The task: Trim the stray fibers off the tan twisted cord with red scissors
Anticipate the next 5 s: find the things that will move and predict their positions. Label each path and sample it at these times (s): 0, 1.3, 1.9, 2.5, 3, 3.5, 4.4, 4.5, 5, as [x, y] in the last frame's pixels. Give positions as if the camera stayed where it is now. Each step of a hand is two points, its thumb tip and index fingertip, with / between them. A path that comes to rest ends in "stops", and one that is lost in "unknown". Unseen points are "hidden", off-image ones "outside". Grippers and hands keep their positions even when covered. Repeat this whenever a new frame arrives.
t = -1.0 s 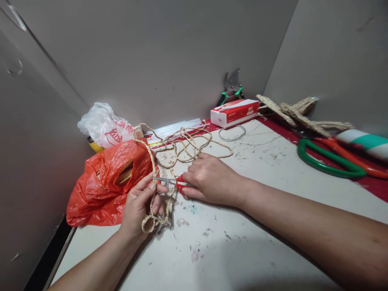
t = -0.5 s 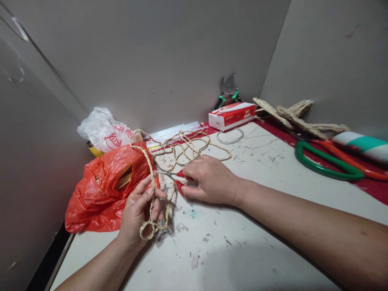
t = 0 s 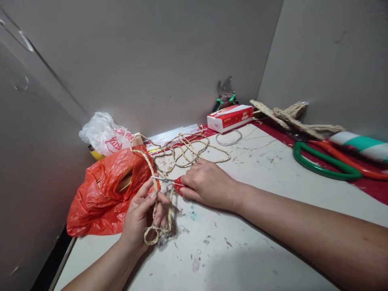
tan twisted cord: [165, 171] [165, 170] [161, 163] [166, 170] [166, 171] [166, 171] [159, 166] [159, 166] [163, 170]
left hand: [157, 193]/[158, 178] [157, 194]/[160, 179] [159, 190]/[154, 191] [156, 189]/[154, 184] [154, 188]/[155, 182] [156, 190]/[155, 184] [154, 190]/[153, 204] [155, 191]/[154, 206] [155, 190]/[155, 200]

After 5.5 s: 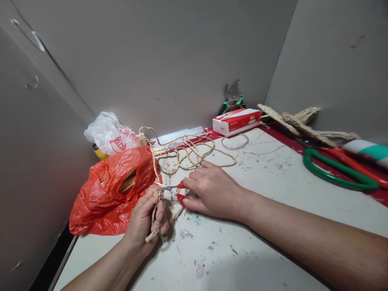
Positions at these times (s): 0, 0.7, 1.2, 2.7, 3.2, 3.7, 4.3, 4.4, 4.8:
red-handled scissors: [178, 188] [178, 191] [179, 191] [179, 179] [182, 183] [180, 193] stops
tan twisted cord: [169, 172] [169, 172] [169, 174] [174, 169] [178, 191] [155, 173] [164, 176] stops
left hand: [160, 191]/[160, 206] [160, 191]/[158, 209] [158, 191]/[156, 206] [161, 193]/[166, 188] [174, 208]/[180, 203] [154, 190]/[158, 186] [157, 191]/[161, 186] stops
right hand: [183, 198]/[191, 191] [185, 200]/[193, 194] [185, 199]/[197, 200] [188, 185]/[192, 186] [190, 189]/[192, 190] [187, 197]/[192, 195] [187, 197]/[193, 195] [187, 197]/[195, 197] [187, 197]/[198, 201]

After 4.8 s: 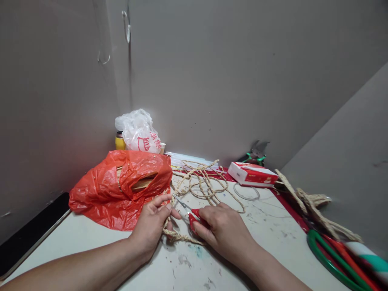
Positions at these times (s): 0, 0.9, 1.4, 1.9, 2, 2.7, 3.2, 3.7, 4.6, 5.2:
left hand: [175, 203]/[173, 197] [177, 207]/[175, 201] [178, 206]/[177, 201] [177, 206]/[175, 199] [177, 206]/[175, 198] [179, 207]/[178, 201] [174, 200]/[173, 199] [179, 205]/[178, 206] [176, 204]/[173, 205] [177, 207]/[174, 207]
right hand: [195, 219]/[205, 229] [199, 227]/[209, 235] [197, 223]/[205, 225] [196, 222]/[207, 233] [197, 222]/[207, 233] [199, 221]/[210, 232] [197, 222]/[204, 222] [195, 223]/[203, 224] [194, 225]/[200, 227] [193, 227]/[204, 235]

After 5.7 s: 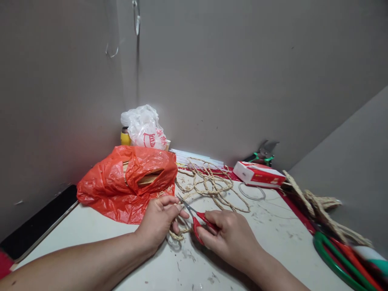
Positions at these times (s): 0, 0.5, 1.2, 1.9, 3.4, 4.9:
red-handled scissors: [193, 214] [194, 214] [194, 215] [207, 203] [219, 189] [196, 205]
tan twisted cord: [193, 189] [193, 190] [195, 193] [197, 205] [211, 202] [203, 185]
left hand: [184, 205]/[181, 204] [182, 202]/[179, 202] [184, 204]/[182, 206] [197, 217]/[197, 218] [190, 212]/[186, 194] [183, 193]/[183, 196]
right hand: [202, 226]/[215, 237] [203, 226]/[214, 236] [202, 226]/[213, 237] [200, 205]/[201, 214] [214, 198]/[218, 206] [204, 217]/[210, 219]

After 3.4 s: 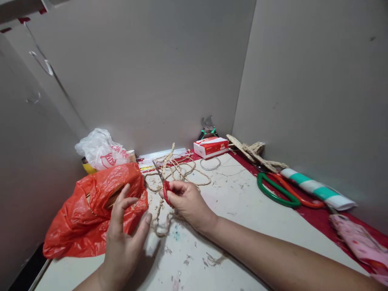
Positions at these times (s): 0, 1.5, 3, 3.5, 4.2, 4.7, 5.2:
red-handled scissors: [165, 185] [161, 205] [165, 204] [163, 208] stops
tan twisted cord: [161, 200] [158, 185] [155, 190] stops
left hand: [148, 217]/[140, 203] [142, 202]/[147, 203] [142, 206]/[145, 205] [142, 206]/[146, 205] [144, 205]/[146, 202] [146, 207]/[147, 203] [147, 209]/[149, 203]
right hand: [162, 195]/[168, 199] [170, 213]/[175, 212] [169, 209]/[179, 216] [168, 216]/[176, 212] [167, 218]/[178, 219] [170, 217]/[180, 222] [170, 214]/[180, 222]

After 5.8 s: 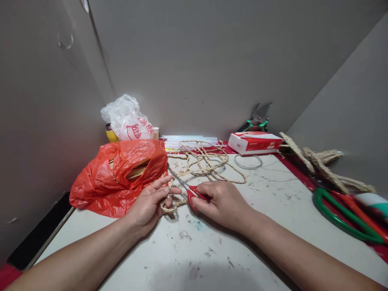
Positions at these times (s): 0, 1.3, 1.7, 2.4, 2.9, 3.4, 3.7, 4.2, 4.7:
tan twisted cord: [185, 171] [185, 171] [185, 171] [184, 171] [185, 171] [185, 172] [185, 171] [181, 179] [183, 187]
left hand: [172, 187]/[173, 178] [167, 181]/[173, 178] [167, 181]/[173, 179] [166, 181]/[171, 177] [167, 181]/[172, 177] [163, 179]/[164, 177] [165, 181]/[166, 181] [172, 188]/[173, 185] [174, 187]/[182, 189]
right hand: [195, 196]/[206, 206] [192, 204]/[199, 202] [190, 201]/[199, 204] [192, 203]/[200, 204] [192, 197]/[201, 203] [197, 205]/[207, 209] [197, 206]/[206, 213] [197, 196]/[210, 204] unknown

